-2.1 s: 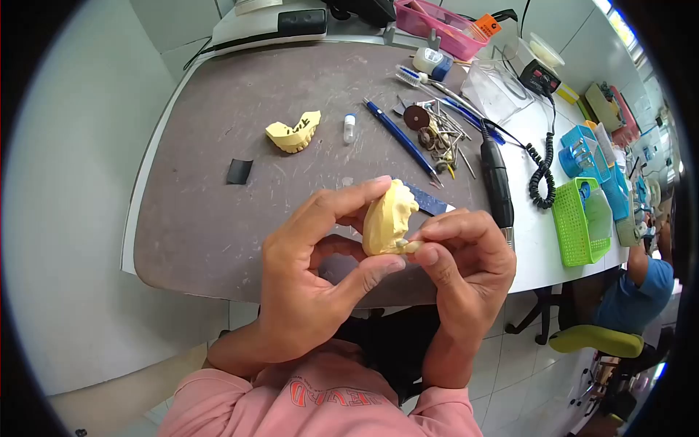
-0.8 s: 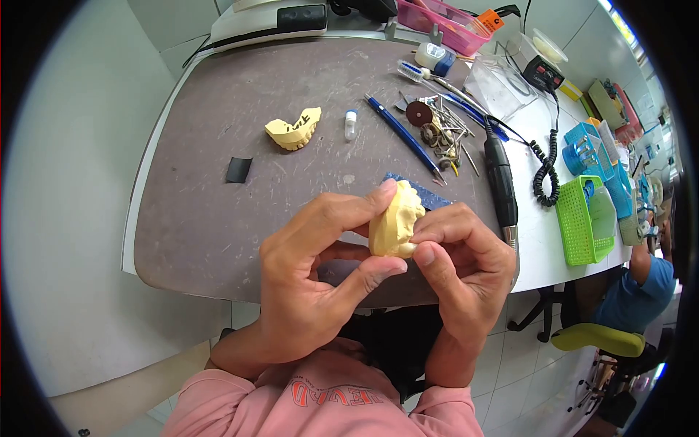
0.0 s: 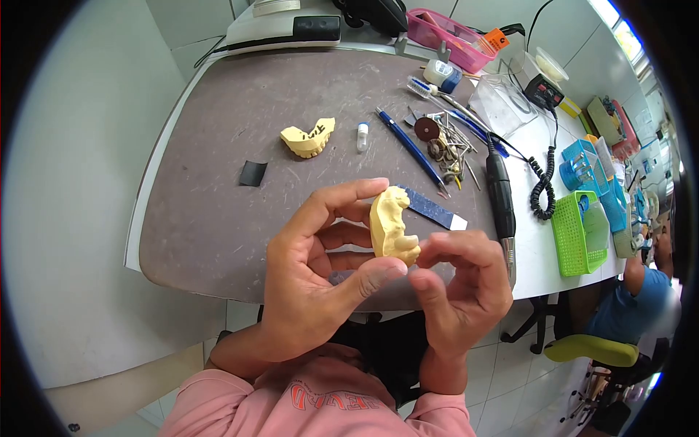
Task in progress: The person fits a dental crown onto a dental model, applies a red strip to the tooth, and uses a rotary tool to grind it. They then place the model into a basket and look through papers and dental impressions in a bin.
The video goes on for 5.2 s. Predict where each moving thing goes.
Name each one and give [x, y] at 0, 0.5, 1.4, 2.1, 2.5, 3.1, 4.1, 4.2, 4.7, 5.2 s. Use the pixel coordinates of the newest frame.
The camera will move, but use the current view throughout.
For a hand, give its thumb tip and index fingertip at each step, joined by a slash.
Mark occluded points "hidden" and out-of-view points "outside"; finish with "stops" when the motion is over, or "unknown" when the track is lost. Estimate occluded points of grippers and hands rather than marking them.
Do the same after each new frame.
yellow upper dental model: [391, 226] [251, 202] [214, 198] [311, 217] [321, 222] [330, 229] [341, 223] [341, 223] [344, 224] [318, 234]
yellow dental model with black writing: [309, 140] [309, 140] [329, 188] [380, 229] [378, 234] [384, 240] [381, 248] [381, 246] [388, 237] [358, 225]
small dental crown: [406, 243] [345, 229] [228, 202] [316, 218] [326, 224] [336, 237] [337, 241] [337, 244] [342, 248] hidden
left hand: [404, 265]/[377, 178] [254, 229]/[241, 152] [212, 224]/[217, 149] [292, 232]/[314, 170] [307, 242]/[321, 172] [325, 257]/[331, 183] [332, 261]/[336, 194] [332, 261]/[336, 194] [326, 258]/[331, 198] [344, 285]/[302, 178]
right hand: [408, 265]/[435, 238] [416, 239]/[426, 224] [334, 206]/[315, 157] [341, 298]/[391, 170] [340, 299]/[387, 179] [341, 309]/[398, 188] [344, 309]/[405, 217] [346, 305]/[404, 219] [358, 286]/[396, 208] [364, 285]/[372, 238]

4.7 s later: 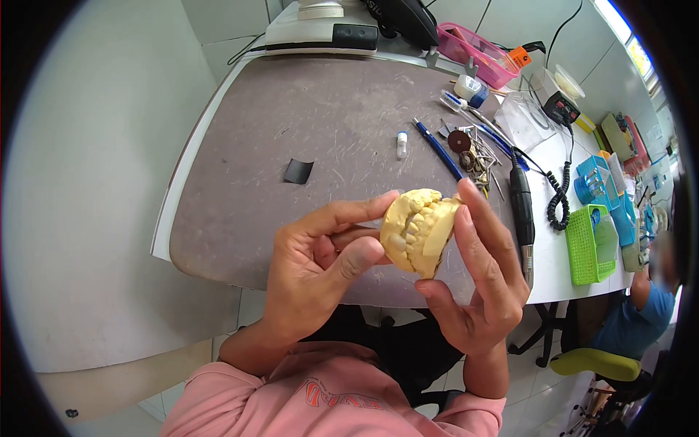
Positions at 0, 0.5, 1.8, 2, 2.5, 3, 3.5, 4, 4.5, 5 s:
yellow upper dental model: [401, 222] [376, 229] [371, 249] [369, 249] [374, 235] hidden hidden hidden hidden hidden
yellow dental model with black writing: [434, 236] [410, 225] [401, 246] [401, 246] [399, 236] [383, 241] [399, 245] [403, 244] [405, 237] [404, 247]
left hand: [384, 251]/[387, 198] [397, 277]/[364, 177] [406, 305]/[362, 194] [399, 303]/[378, 206] [395, 284]/[404, 230] [387, 266]/[388, 245] [387, 271]/[388, 244] [385, 271]/[391, 239] [391, 270]/[398, 245] [388, 277]/[396, 253]
right hand: [408, 279]/[451, 209] [413, 278]/[433, 232] [405, 278]/[427, 263] [403, 278]/[429, 262] [413, 261]/[425, 241] [398, 265]/[406, 237] [470, 235]/[476, 215] [399, 279]/[416, 229] [404, 273]/[418, 230] [457, 220]/[461, 201]

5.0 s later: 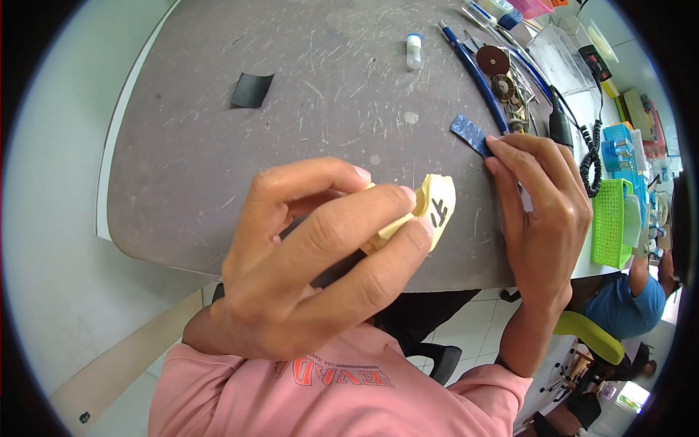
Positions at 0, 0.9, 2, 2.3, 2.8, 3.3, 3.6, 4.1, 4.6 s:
yellow upper dental model: hidden [427, 240] [426, 254] [433, 255] [475, 226] [507, 201] [521, 189] [451, 218] hidden
yellow dental model with black writing: [426, 211] [435, 202] [439, 219] [447, 221] [464, 232] [455, 200] [451, 191] [450, 194] [440, 197]
red and blue paper strip with white tab: [477, 139] [449, 262] [492, 228] [496, 220] [494, 219] [449, 241] [445, 243] [435, 245] [500, 249]
left hand: [396, 252]/[418, 227] [396, 243]/[422, 211] [399, 244]/[429, 215] [417, 258]/[451, 225] [422, 238]/[486, 204] [438, 247]/[490, 212] [430, 241]/[481, 209] [438, 254]/[469, 207] [409, 259]/[436, 214]
right hand: [494, 168]/[505, 143] [459, 261]/[475, 252] [511, 237]/[507, 196] [525, 221]/[535, 206] [520, 235]/[537, 224] [489, 278]/[505, 269] [554, 176]/[555, 154] [471, 243]/[488, 228] [517, 254]/[526, 230]

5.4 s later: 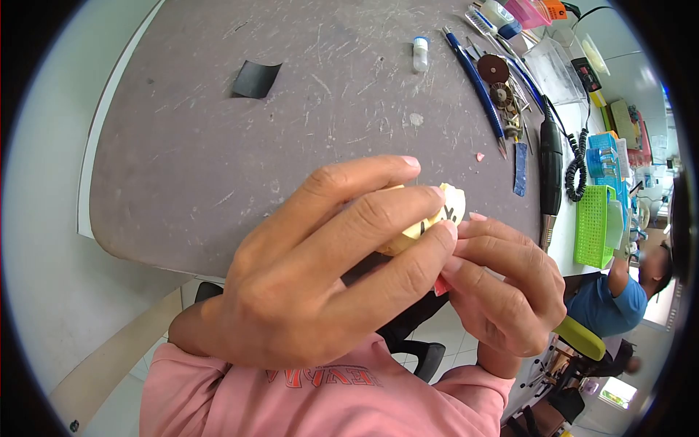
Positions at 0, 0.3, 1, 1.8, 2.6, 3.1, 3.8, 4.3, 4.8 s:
yellow dental model with black writing: [440, 212] [444, 208] [444, 202] [443, 199] [443, 198] [446, 203] stops
red and blue paper strip with white tab: [441, 285] [441, 279] [438, 277] [438, 276] hidden hidden hidden hidden [463, 274]
left hand: [409, 251]/[440, 224] [416, 250]/[444, 222] [411, 238]/[442, 214] [413, 237]/[440, 210] [414, 240]/[438, 212] [413, 247]/[437, 219] [408, 239]/[439, 218] [412, 243]/[442, 217] [413, 235]/[440, 222]
right hand: [431, 269]/[452, 258] [433, 264]/[450, 251] [435, 265]/[458, 254] [441, 266]/[456, 248] [439, 272]/[445, 251] [429, 270]/[449, 248] [441, 253]/[454, 244] [443, 257]/[459, 250] [458, 278]/[476, 250]

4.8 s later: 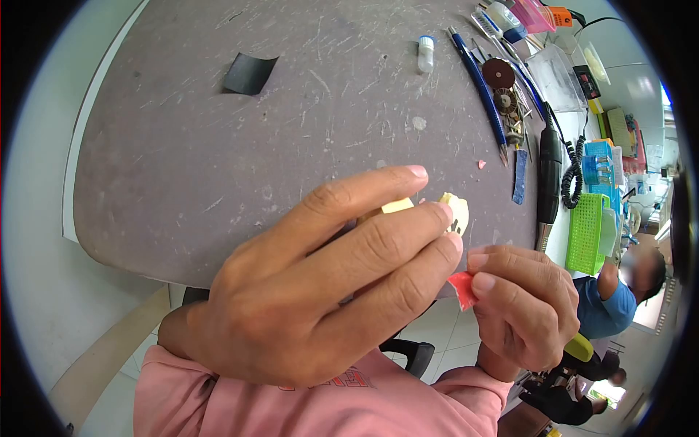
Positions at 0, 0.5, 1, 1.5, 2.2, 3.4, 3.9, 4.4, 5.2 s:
yellow upper dental model: hidden hidden hidden hidden hidden [483, 237] [487, 232] [473, 227] [501, 179]
yellow dental model with black writing: [452, 215] [454, 211] [452, 209] [450, 207] [449, 211] [423, 219] [413, 221] [401, 222] [396, 110]
small dental crown: hidden hidden hidden hidden hidden [455, 221] [455, 239] [445, 236] [494, 186]
red and blue paper strip with white tab: [463, 290] [456, 293] [454, 289] [458, 281] [464, 268] [460, 193] [434, 214] [423, 212] [457, 147]
left hand: [412, 247]/[443, 236] [423, 263]/[451, 232] [423, 263]/[451, 227] [418, 259]/[446, 227] [410, 261]/[442, 233] [400, 242]/[417, 183] [419, 267]/[412, 137] [397, 262]/[406, 163] [386, 164]/[401, 51]
right hand: [456, 292]/[478, 266] [453, 297]/[470, 274] [443, 281]/[463, 264] [445, 282]/[457, 264] [437, 291]/[473, 276] [418, 263]/[497, 181] [462, 257]/[487, 170] [438, 260]/[470, 182] [518, 178]/[490, 127]

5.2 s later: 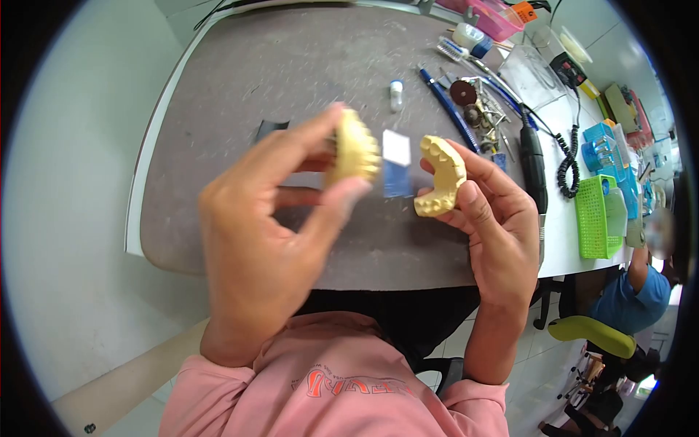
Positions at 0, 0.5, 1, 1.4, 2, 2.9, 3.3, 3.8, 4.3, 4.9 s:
yellow upper dental model: [443, 178] [464, 181] [483, 221] [479, 219] [454, 180] stops
yellow dental model with black writing: [354, 151] [301, 145] stops
small dental crown: [455, 187] [474, 164] [478, 203] [473, 201] [458, 227] stops
black rotary handpiece: [533, 169] [533, 169] [533, 169] [533, 169] [536, 170] [513, 323] [510, 318] [506, 316] stops
left hand: [355, 183]/[349, 115] [350, 151]/[353, 88] [455, 210]/[475, 188] [457, 208]/[477, 193] [450, 236]/[460, 208] [447, 231]/[448, 218] [450, 232]/[451, 219] [443, 232]/[443, 223] stops
right hand: [463, 175]/[445, 142] [491, 165]/[465, 154] [489, 257]/[466, 190] [469, 249]/[457, 194] [531, 196]/[548, 219] [466, 283]/[501, 259] [463, 279]/[498, 257] [461, 275]/[496, 258] stops

